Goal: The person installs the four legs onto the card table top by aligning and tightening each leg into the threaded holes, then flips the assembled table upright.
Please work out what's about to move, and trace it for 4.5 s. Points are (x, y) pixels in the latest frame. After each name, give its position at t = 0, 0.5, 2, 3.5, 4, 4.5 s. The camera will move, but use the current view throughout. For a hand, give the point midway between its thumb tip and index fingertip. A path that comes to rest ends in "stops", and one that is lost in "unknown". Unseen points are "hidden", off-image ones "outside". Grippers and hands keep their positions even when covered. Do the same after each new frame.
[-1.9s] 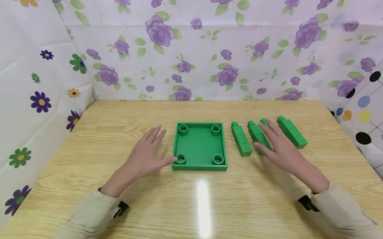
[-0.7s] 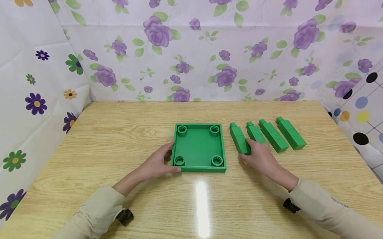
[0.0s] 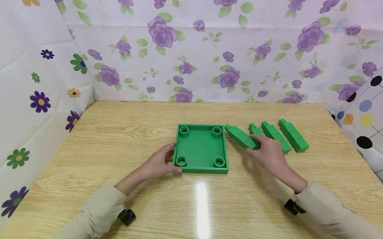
green table leg: (240, 137) (240, 127) (197, 110) (184, 119) stops
right hand: (245, 142) (245, 129) (197, 98) (177, 108) stops

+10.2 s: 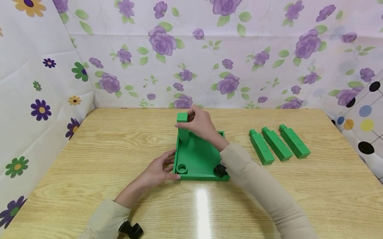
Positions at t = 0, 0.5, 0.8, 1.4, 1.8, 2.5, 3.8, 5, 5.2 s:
right hand: (180, 121) (178, 118) (179, 117) (178, 120) (179, 121) (177, 116) (178, 118) (227, 129) (239, 135)

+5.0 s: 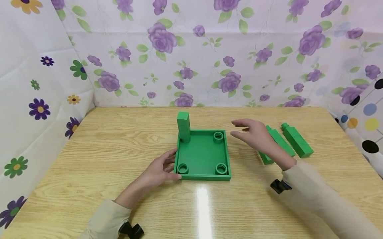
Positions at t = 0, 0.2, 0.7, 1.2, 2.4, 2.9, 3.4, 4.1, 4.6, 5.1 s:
green table leg: (264, 156) (264, 156) (264, 156) (264, 146) (254, 142) (254, 128) (241, 121) (220, 122) (217, 124) (217, 125)
right hand: (229, 128) (240, 135) (260, 149) (261, 152) (256, 146) (258, 124) (241, 108) (217, 110) (217, 112) (216, 114)

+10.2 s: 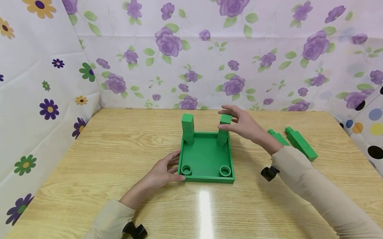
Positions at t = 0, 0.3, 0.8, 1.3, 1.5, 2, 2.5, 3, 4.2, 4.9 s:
right hand: (217, 116) (219, 119) (221, 119) (220, 123) (219, 123) (219, 119) (222, 118) (221, 121) stops

